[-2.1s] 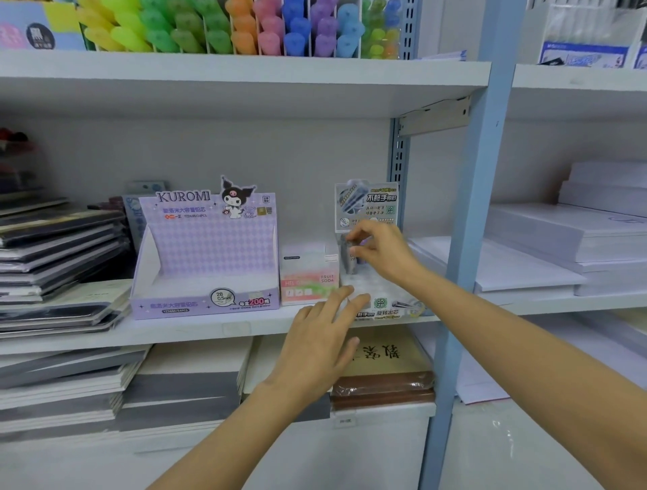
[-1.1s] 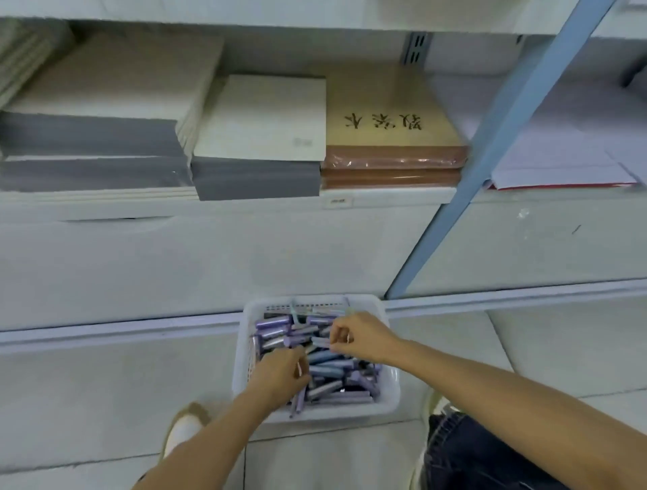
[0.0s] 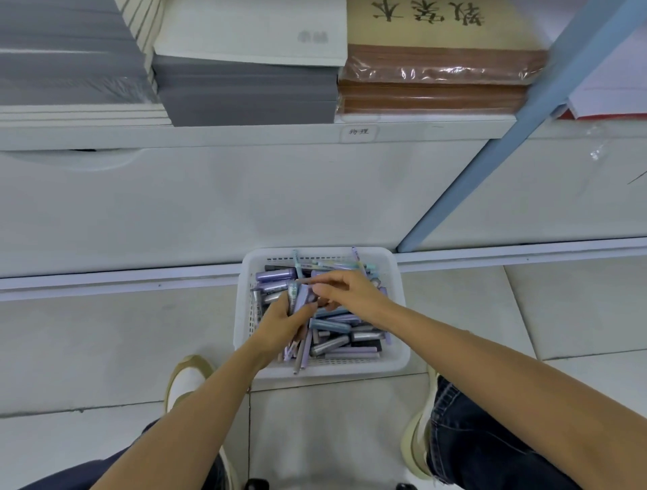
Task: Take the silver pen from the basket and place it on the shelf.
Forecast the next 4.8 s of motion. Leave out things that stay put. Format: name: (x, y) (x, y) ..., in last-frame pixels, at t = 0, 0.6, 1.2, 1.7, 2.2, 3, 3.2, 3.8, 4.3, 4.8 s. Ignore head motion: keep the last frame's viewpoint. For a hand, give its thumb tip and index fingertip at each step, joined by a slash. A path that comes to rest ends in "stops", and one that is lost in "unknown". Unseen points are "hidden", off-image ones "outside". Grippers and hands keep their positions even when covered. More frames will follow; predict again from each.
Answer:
light blue pen: hidden (323, 299) (339, 239) (386, 112) hidden outside outside hidden hidden hidden
light blue pen: hidden hidden (291, 241) (268, 177) hidden hidden hidden hidden hidden hidden
purple pen: (301, 298) (280, 301) (229, 226) (241, 78) hidden hidden hidden hidden hidden hidden
left hand: (313, 305)/(311, 308) (299, 299)/(288, 315) (268, 221)/(264, 232) (333, 66)/(305, 112) unknown
right hand: (313, 291)/(306, 283) (321, 310)/(325, 305) (334, 248)/(330, 257) (395, 118)/(374, 79) unknown

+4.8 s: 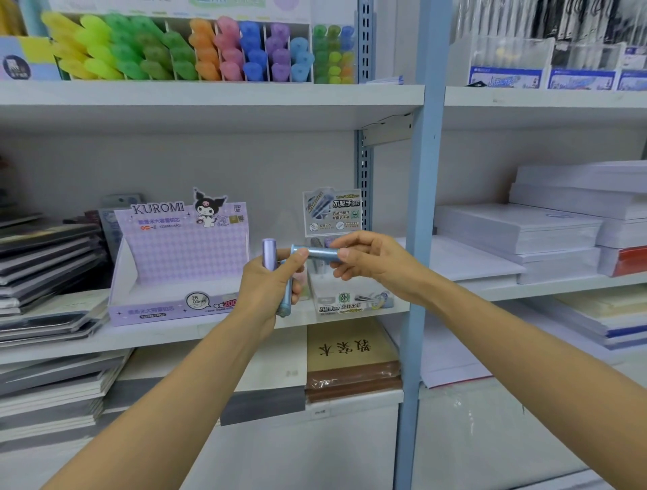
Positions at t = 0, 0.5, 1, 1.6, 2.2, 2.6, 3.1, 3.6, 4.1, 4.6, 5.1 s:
light blue pen: (317, 254) (360, 245) (350, 254) hidden hidden hidden hidden (348, 257) stops
light blue pen: (285, 295) (300, 288) (299, 286) (310, 280) (311, 270) (332, 289) (356, 249) (352, 258) hidden hidden hidden
purple pen: (269, 257) (288, 261) (283, 266) (294, 266) (267, 262) (297, 267) (305, 275) (308, 273) (317, 275) (321, 259) (324, 281)
left hand: (304, 249)/(300, 253) (311, 269)/(315, 263) (307, 265)/(316, 271) (315, 261)/(326, 269) (300, 260)/(294, 257) (324, 269)/(304, 255) (310, 261)/(314, 256) (312, 277)/(316, 264) (311, 274)/(316, 267) (307, 267)/(307, 257) (315, 265)/(306, 251)
right hand: (338, 256)/(331, 248) (370, 233)/(363, 222) (353, 244)/(346, 233) (323, 251)/(312, 244) (328, 296)/(328, 277) (325, 260)/(311, 256) (366, 230)/(359, 225) (352, 244)/(349, 240) (332, 246)/(325, 234) (340, 251)/(340, 245) (329, 256)/(320, 249)

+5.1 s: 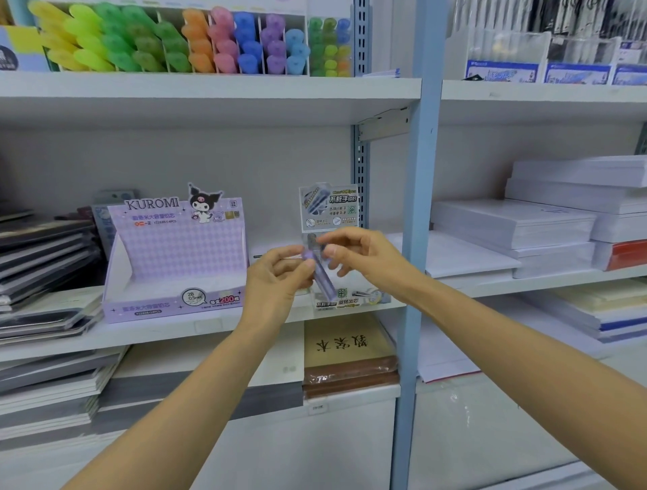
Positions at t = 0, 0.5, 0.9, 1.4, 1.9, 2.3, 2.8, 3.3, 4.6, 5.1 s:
purple pen: (321, 276) (341, 228) (330, 247) (329, 251) stops
left hand: (312, 260)/(303, 246) (335, 314)/(331, 279) (331, 322)/(332, 282) (327, 324)/(332, 282) (310, 334)/(315, 296) outside/(276, 487) outside outside outside outside
right hand: (326, 251)/(317, 244) (351, 214)/(346, 207) (330, 231)/(326, 227) (328, 238)/(326, 233) (326, 261)/(317, 251) (290, 466)/(283, 467) outside outside outside outside

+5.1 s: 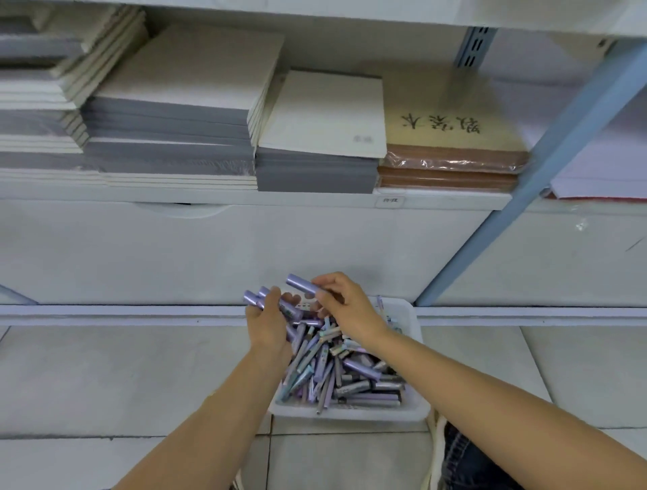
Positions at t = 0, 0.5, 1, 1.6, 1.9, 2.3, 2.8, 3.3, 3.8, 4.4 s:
purple pen: (306, 286) (337, 211) (457, 21) outside outside outside outside hidden hidden hidden
purple pen: (283, 304) (295, 240) (363, 47) outside outside outside outside outside outside outside
purple pen: (263, 303) (275, 214) outside outside outside outside outside outside outside outside
purple pen: (285, 326) (282, 265) (323, 111) outside outside outside outside outside outside outside
left hand: (277, 289)/(281, 295) (312, 211)/(313, 221) outside outside outside outside outside outside outside outside
right hand: (320, 292)/(316, 284) (370, 198)/(346, 201) (519, 35)/outside outside outside outside outside outside outside outside

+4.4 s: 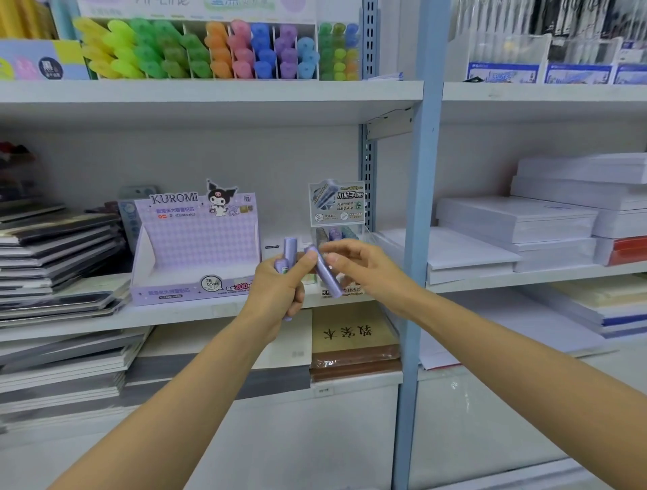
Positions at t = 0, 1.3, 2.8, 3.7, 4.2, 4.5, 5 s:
purple pen: (325, 272) (340, 249) stops
purple pen: (290, 254) (300, 259) (356, 236) (347, 253) hidden hidden hidden
purple pen: (283, 283) (276, 284) (302, 282) (305, 278) (346, 248) (357, 255) (350, 257)
left hand: (311, 247)/(315, 265) (304, 262)/(296, 261) (309, 264)/(316, 261) (316, 274)/(315, 264) (335, 280)/(325, 259) (346, 319)/(348, 271) (338, 321)/(347, 273)
right hand: (326, 258)/(318, 250) (339, 245)/(340, 235) (363, 219)/(357, 213) (349, 246)/(347, 238) (356, 233)/(352, 223) (362, 243)/(357, 230) (351, 249)/(346, 241)

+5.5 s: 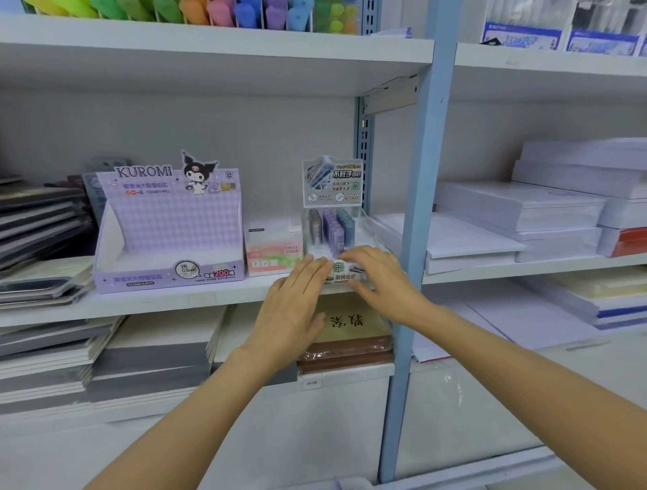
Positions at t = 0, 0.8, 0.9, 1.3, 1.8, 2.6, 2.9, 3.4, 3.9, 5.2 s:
purple pen: hidden hidden hidden outside outside outside outside outside outside (254, 249)
purple pen: hidden hidden hidden hidden hidden outside outside outside outside (263, 250)
silver pen: hidden hidden hidden outside outside outside outside outside outside (327, 213)
silver pen: hidden hidden hidden outside outside outside outside outside outside (273, 258)
left hand: (325, 310)/(332, 258) outside outside outside outside outside outside outside outside (294, 255)/(289, 253)
right hand: (346, 279)/(338, 255) outside outside outside outside outside outside outside outside/(253, 489) (336, 203)/(330, 189)

